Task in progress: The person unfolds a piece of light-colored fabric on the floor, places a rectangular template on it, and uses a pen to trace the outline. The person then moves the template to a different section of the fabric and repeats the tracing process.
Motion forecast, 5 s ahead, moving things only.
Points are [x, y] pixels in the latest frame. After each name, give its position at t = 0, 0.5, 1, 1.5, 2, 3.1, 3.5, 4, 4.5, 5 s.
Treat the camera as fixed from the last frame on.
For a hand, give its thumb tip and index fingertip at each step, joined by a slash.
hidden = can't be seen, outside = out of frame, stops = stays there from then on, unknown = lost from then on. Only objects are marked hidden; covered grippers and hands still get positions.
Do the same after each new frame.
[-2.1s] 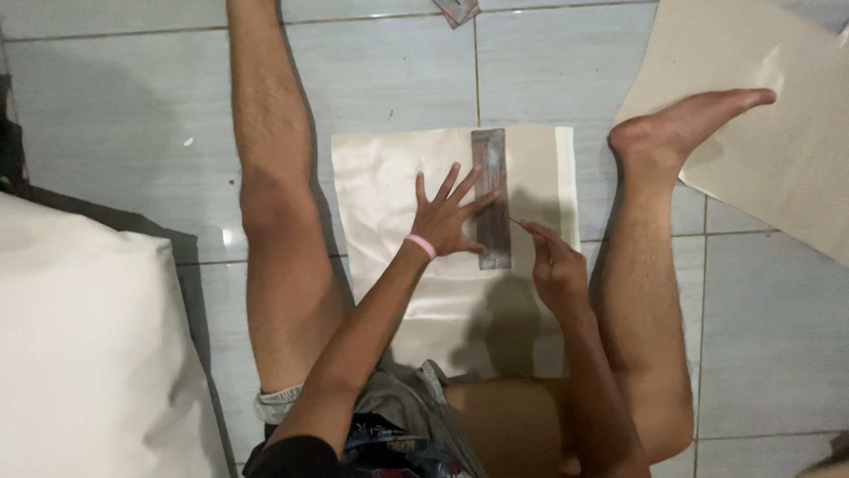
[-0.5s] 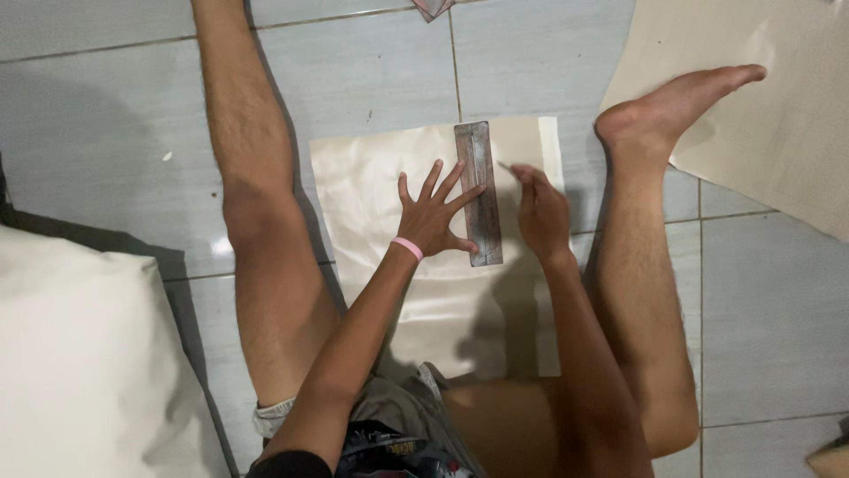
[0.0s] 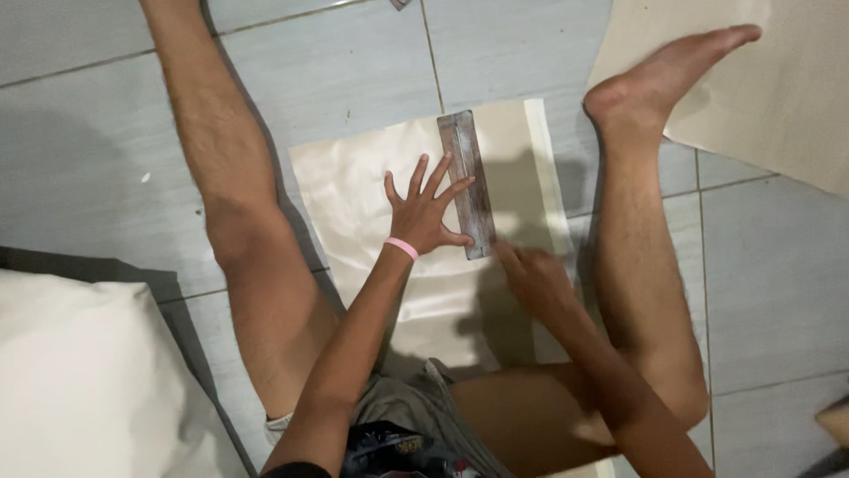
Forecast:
rectangular gray-brown template: [467, 185] [468, 184] [467, 182] [501, 175] stops
thin pen: [499, 246] [520, 253] [480, 240] [546, 211] [556, 201] [546, 172] [516, 113] [520, 262] [540, 191] [529, 240]
left hand: [470, 251]/[471, 180] [469, 252]/[470, 180] [469, 247]/[448, 160] [505, 245]/[504, 171] [502, 247]/[502, 170] [499, 245]/[501, 170] [499, 246]/[502, 170] [502, 247]/[505, 171] [501, 242]/[492, 156] [500, 237]/[488, 150]
right hand: [514, 262]/[496, 240] [528, 263]/[515, 252] [493, 247]/[477, 239] [570, 216]/[554, 207] [583, 207]/[565, 200] [560, 178]/[551, 170] [524, 123]/[517, 111] [540, 283]/[526, 264] [546, 205]/[535, 176] [535, 242]/[522, 235]

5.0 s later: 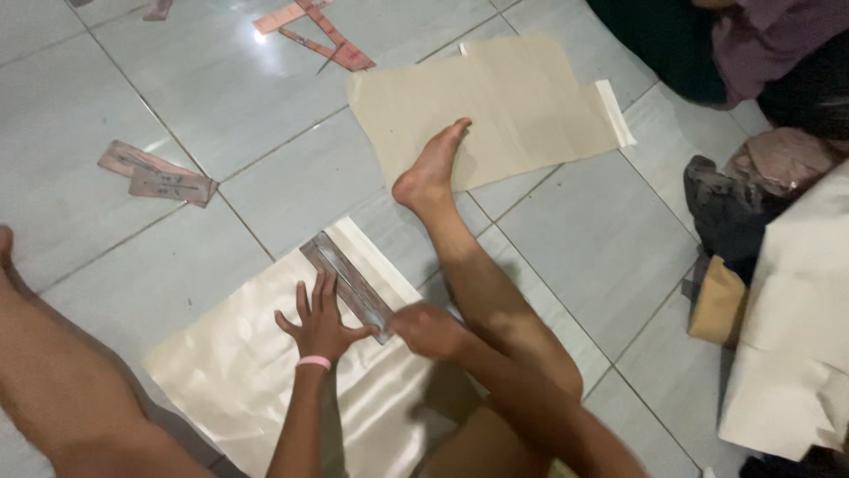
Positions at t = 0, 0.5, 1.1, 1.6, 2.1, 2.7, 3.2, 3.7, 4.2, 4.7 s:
rectangular gray-brown template: [350, 287] [372, 385] [341, 399] [311, 395] [272, 404] [258, 406] stops
thin pen: [390, 325] hidden hidden hidden [326, 382] [323, 390] [320, 397] stops
long cream fabric sheet with white edge: [292, 372] [292, 372] [301, 380] [257, 353] [286, 347] stops
left hand: [377, 334]/[331, 274] [377, 416]/[347, 368] [229, 365]/[188, 371] [117, 265]/[111, 282] [215, 389]/[143, 371] [283, 452]/[219, 395] [289, 466]/[227, 403] [289, 469]/[229, 403] stops
right hand: [396, 324]/[383, 324] [373, 383]/[378, 335] [338, 402]/[343, 377] [301, 385]/[310, 369] [301, 399]/[313, 360] [308, 450]/[276, 397] [312, 461]/[287, 409] [319, 462]/[295, 411] stops

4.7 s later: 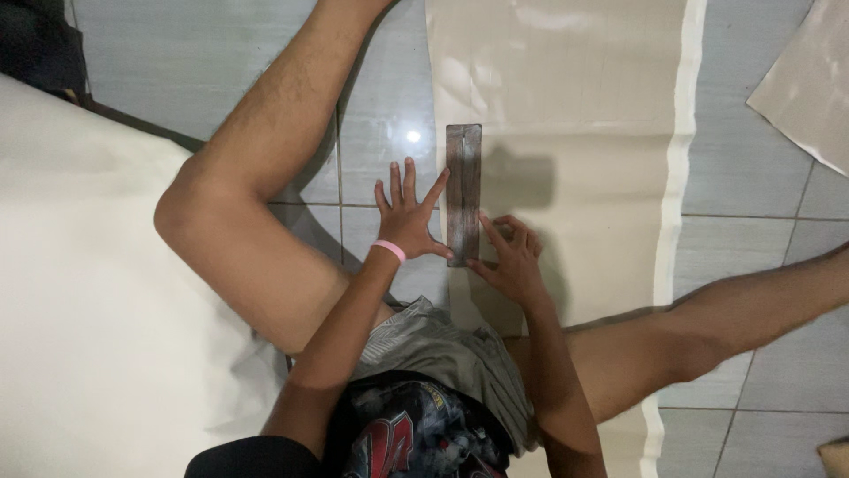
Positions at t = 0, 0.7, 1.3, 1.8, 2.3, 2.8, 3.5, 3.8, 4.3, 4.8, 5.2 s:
rectangular gray-brown template: [463, 195] [469, 190] [465, 186] [465, 196] [461, 196] [459, 194] [497, 196] stops
thin pen: [507, 231] [483, 181] [458, 129] [484, 186] [475, 271] [503, 258] [545, 240] [535, 240] [542, 241] stops
left hand: [450, 261]/[444, 173] [480, 259]/[488, 228] [479, 216]/[478, 191] [451, 257]/[472, 167] [450, 260]/[468, 167] [450, 257]/[447, 161] [486, 263]/[502, 182] stops
right hand: [469, 269]/[483, 220] [466, 266]/[455, 258] [463, 129]/[463, 131] [496, 203]/[483, 184] [486, 281]/[476, 274] [468, 209]/[459, 192] [560, 248]/[551, 239] stops

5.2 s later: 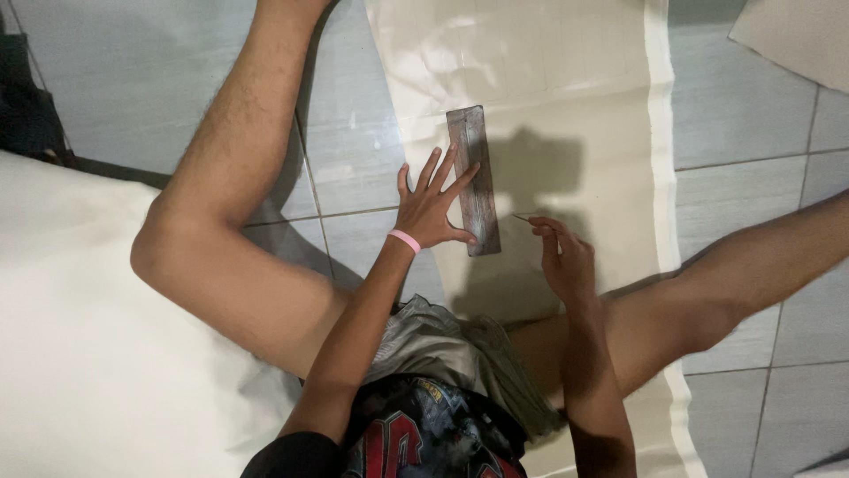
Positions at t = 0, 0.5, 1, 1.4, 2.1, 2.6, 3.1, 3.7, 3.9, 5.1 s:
rectangular gray-brown template: [474, 181] [474, 180] [476, 181] [476, 181] [476, 179] [476, 179] [473, 181] [470, 179] [470, 180] [505, 175]
thin pen: [531, 220] [529, 212] [508, 121] [528, 190] [525, 128] [493, 118] [482, 265] [468, 133] [482, 251] [573, 206]
left hand: [474, 254]/[477, 169] [474, 247]/[475, 163] [475, 244]/[477, 144] [473, 248]/[474, 149] [475, 243]/[483, 139] [474, 243]/[481, 141] [473, 248]/[479, 145] [467, 246]/[452, 160] [471, 243]/[453, 158] [507, 246]/[508, 159]
right hand: [545, 226]/[536, 219] [545, 216]/[536, 209] [524, 136]/[520, 124] [482, 213]/[498, 172] [534, 130]/[529, 122] [501, 138]/[496, 122] [495, 315]/[488, 277] [482, 161]/[474, 143] [493, 267]/[481, 252] [597, 212]/[581, 205]

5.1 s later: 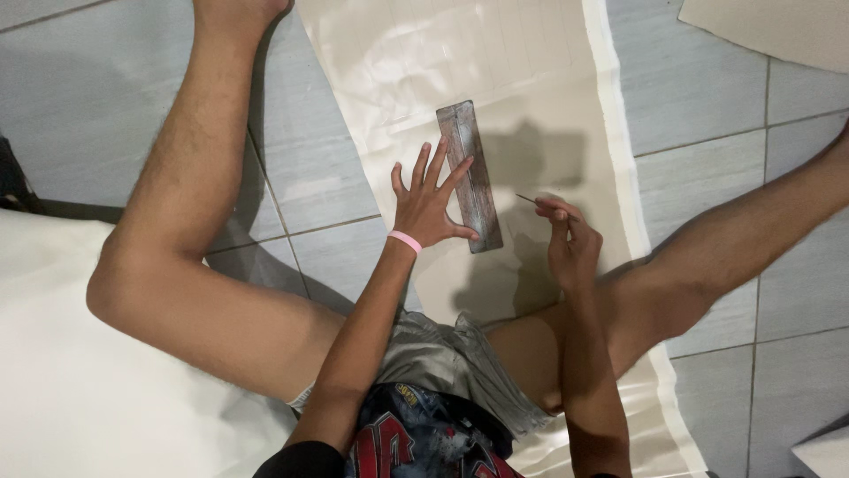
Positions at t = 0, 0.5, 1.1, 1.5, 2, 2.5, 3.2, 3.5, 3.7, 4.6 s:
rectangular gray-brown template: [470, 177] [469, 176] [469, 176] [468, 175] [470, 174] [472, 175] [468, 176] [466, 174] [466, 174] [502, 165]
thin pen: [536, 202] [535, 203] [532, 204] [530, 204] [526, 188] [479, 121] [516, 238] [467, 142] [489, 250] [576, 198]
left hand: [478, 247]/[470, 160] [477, 246]/[470, 160] [476, 246]/[469, 158] [476, 246]/[468, 158] [474, 243]/[468, 153] [474, 238]/[464, 133] [475, 242]/[459, 139] [473, 242]/[440, 154] [473, 242]/[444, 149] [506, 235]/[501, 146]
right hand: [560, 207]/[545, 200] [559, 207]/[544, 201] [554, 209]/[542, 204] [552, 207]/[539, 203] [547, 195]/[535, 189] [488, 143]/[483, 129] [532, 253]/[521, 237] [476, 174]/[465, 162] [500, 267]/[488, 254] [610, 203]/[584, 202]

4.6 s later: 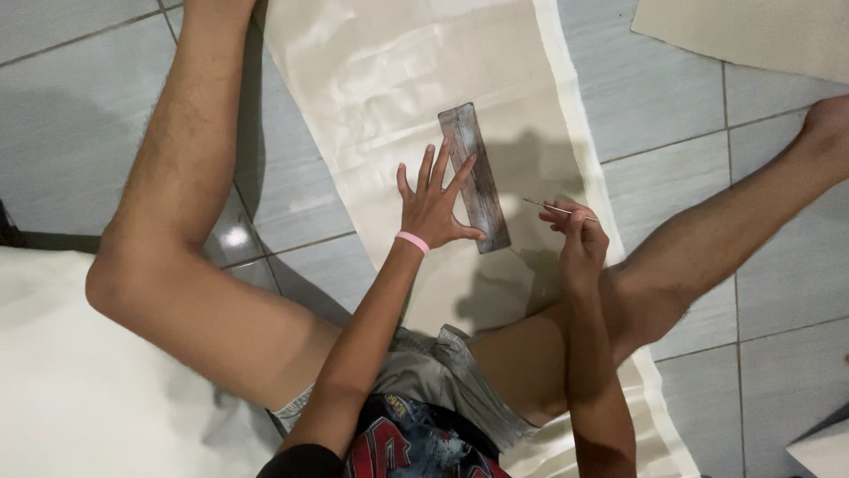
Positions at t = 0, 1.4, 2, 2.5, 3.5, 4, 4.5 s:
thin pen: [548, 207] [542, 207] [540, 206] [537, 205] [517, 259] [521, 247] [474, 168]
left hand: [484, 246]/[473, 159] [485, 247]/[472, 157] [484, 247]/[472, 158] [484, 248]/[473, 157] [481, 241]/[463, 137] [483, 243]/[461, 144] [477, 244]/[443, 150]
right hand: [580, 210]/[556, 210] [568, 209]/[550, 204] [567, 208]/[549, 202] [564, 208]/[547, 202] [521, 264]/[512, 251] [537, 258]/[525, 247] [478, 184]/[475, 172]

